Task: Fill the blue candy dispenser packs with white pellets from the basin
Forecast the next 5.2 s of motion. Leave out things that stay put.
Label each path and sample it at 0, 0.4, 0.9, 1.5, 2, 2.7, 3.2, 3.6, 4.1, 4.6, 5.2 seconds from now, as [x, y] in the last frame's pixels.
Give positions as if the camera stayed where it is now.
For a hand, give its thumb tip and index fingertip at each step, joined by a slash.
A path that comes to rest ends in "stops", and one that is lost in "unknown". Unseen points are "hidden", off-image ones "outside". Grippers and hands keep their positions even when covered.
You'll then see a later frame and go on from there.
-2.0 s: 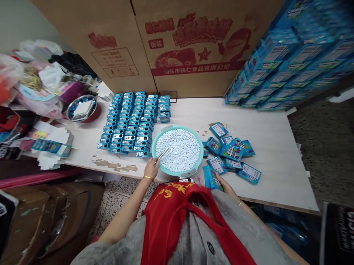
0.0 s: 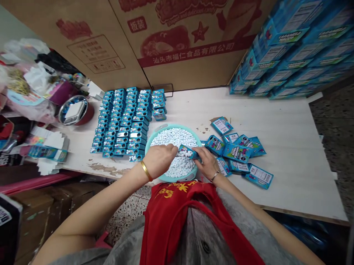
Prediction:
narrow metal scoop: [180, 152] [162, 148] [179, 153] [178, 150] [162, 150] [174, 151] [182, 151] [168, 152] [176, 152] [180, 150] [189, 140]
blue candy dispenser pack: [188, 152] [197, 148] [202, 146] [186, 151] [196, 148] [196, 147] [187, 151] [201, 147] [201, 146] [187, 151] [185, 148]
left hand: [171, 156]/[175, 155] [157, 151]/[158, 151] [172, 155]/[174, 151] [170, 154]/[172, 152] [155, 151]/[158, 151] [167, 156]/[169, 151] [173, 152]/[174, 155] [165, 155]/[168, 153] [168, 157]/[170, 153] [172, 154]/[172, 156] [176, 147]/[178, 141]
right hand: [195, 158]/[190, 149] [201, 155]/[200, 146] [203, 153]/[208, 144] [194, 156]/[189, 148] [200, 155]/[199, 146] [200, 154]/[199, 145] [193, 156]/[190, 147] [202, 154]/[204, 145] [202, 153]/[205, 144] [193, 157]/[189, 148] [189, 152]/[193, 139]

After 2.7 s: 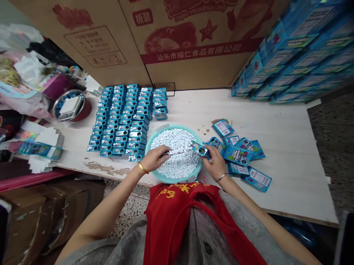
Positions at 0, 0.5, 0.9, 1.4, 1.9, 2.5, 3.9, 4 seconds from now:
narrow metal scoop: [178, 152] [187, 153] [169, 153] [178, 153] [185, 152] [194, 142] [175, 158] [178, 153]
blue candy dispenser pack: [200, 149] [191, 152] [206, 150] [206, 149] [190, 152] [188, 150] [159, 118] [159, 118]
blue candy dispenser pack: [216, 145] [216, 145] [216, 145] [216, 145] [216, 145] [216, 145] [209, 150] [208, 150]
left hand: [170, 157]/[172, 152] [178, 154]/[178, 157] [166, 156]/[169, 154] [171, 158]/[172, 154] [177, 156]/[177, 158] [180, 148]/[181, 142] [174, 162]/[178, 158] [177, 161]/[180, 155]
right hand: [203, 156]/[202, 147] [196, 158]/[193, 149] [205, 156]/[208, 147] [206, 155]/[209, 147] [196, 159]/[192, 149] [192, 153]/[196, 140] [211, 146]/[209, 141] [214, 146]/[210, 142]

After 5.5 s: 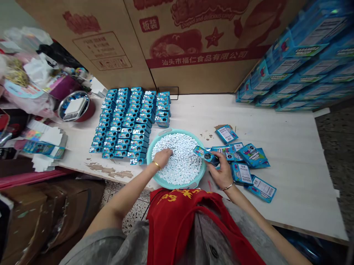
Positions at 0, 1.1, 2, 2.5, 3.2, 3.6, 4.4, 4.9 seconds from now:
narrow metal scoop: [171, 152] [187, 159] [181, 161] [183, 159] [167, 152] [182, 155] [188, 158] [188, 149]
blue candy dispenser pack: [205, 155] [192, 158] [208, 153] [193, 157] [201, 155] [209, 154] [192, 157] [185, 157]
left hand: [167, 155]/[171, 155] [180, 164]/[180, 164] [176, 168]/[177, 163] [173, 162]/[176, 159] [160, 154]/[164, 154] [176, 160]/[179, 154] [180, 161]/[180, 161] [180, 160]/[181, 149]
right hand: [207, 162]/[210, 154] [198, 166]/[195, 157] [208, 161]/[214, 153] [200, 164]/[197, 156] [205, 162]/[205, 153] [209, 161]/[215, 153] [197, 165]/[195, 156] [186, 161]/[188, 150]

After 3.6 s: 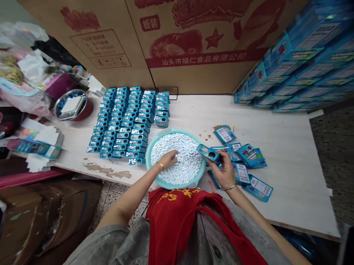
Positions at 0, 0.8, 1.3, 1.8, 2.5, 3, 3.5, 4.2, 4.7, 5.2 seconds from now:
teal basin of white pellets: [176, 159] [176, 159] [176, 159] [173, 157] [198, 157] [201, 159] stops
narrow metal scoop: [181, 155] [189, 158] [189, 149] [160, 119] [182, 157] [198, 170] [187, 175] [197, 169] [198, 160] [206, 161]
blue candy dispenser pack: [209, 154] [192, 157] [185, 156] [158, 122] [164, 127] stops
blue candy dispenser pack: [259, 188] [259, 188] [259, 188] [259, 188] [259, 188] [258, 183] [280, 189] [259, 174] [239, 166] [234, 159]
left hand: [176, 160]/[179, 154] [181, 161]/[181, 161] [180, 160]/[181, 149] [155, 126]/[155, 121] [180, 163]/[177, 160] [197, 177]/[192, 174] [182, 181]/[183, 174] [195, 174]/[195, 169] [199, 165]/[199, 160] [200, 168]/[200, 162]
right hand: [209, 161]/[215, 153] [197, 164]/[195, 156] [187, 161]/[189, 150] [197, 140]/[198, 146] [232, 148]/[233, 152] [255, 192]/[263, 176] [305, 192]/[276, 180] [291, 172]/[264, 165] [246, 170]/[240, 158] [239, 166]/[239, 157]

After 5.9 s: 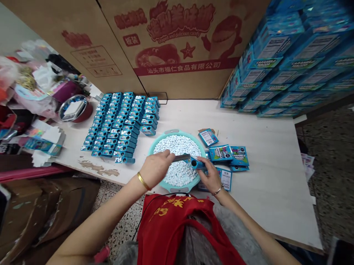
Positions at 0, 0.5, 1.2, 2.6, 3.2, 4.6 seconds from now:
narrow metal scoop: [181, 158] [182, 155] [182, 160] [178, 162] [175, 153] [184, 162]
blue candy dispenser pack: [197, 163] [208, 156] [194, 161] [198, 160] [194, 161] [192, 163]
left hand: [167, 162]/[170, 161] [178, 162]/[181, 157] [171, 165]/[175, 161] [170, 167]/[172, 162] [164, 159]/[166, 158] [171, 164]/[173, 166]
right hand: [199, 169]/[198, 160] [208, 166]/[214, 158] [200, 167]/[197, 159] [204, 167]/[202, 158] [200, 168]/[198, 159] [196, 169]/[194, 160]

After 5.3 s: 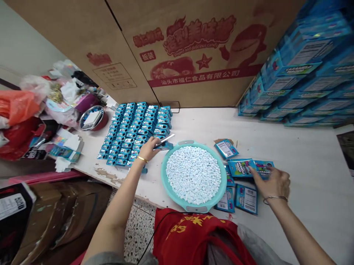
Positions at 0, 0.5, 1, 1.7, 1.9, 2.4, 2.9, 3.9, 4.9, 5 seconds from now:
narrow metal scoop: [165, 140] [157, 139] [188, 180] [196, 174] [199, 174] [206, 177] [193, 167] [209, 178] [198, 175] [197, 175]
blue candy dispenser pack: [242, 168] [242, 166] [253, 182] [229, 177] [218, 175] [211, 176] [228, 172] [211, 175] [230, 172] [224, 173]
left hand: [161, 148]/[161, 143] [157, 147]/[155, 139] [184, 185]/[186, 183] [188, 179]/[191, 174] [189, 181]/[192, 176] [194, 181]/[195, 181] [190, 171]/[192, 168] [197, 180]/[199, 180] [190, 180]/[191, 175] [189, 181]/[190, 177]
right hand: [247, 168]/[260, 166] [244, 167]/[254, 170] [268, 174]/[257, 170] [229, 184]/[233, 174] [219, 181]/[219, 171] [216, 183]/[212, 173] [228, 180]/[232, 170] [217, 183]/[212, 172] [228, 179]/[234, 170] [226, 180]/[228, 171]

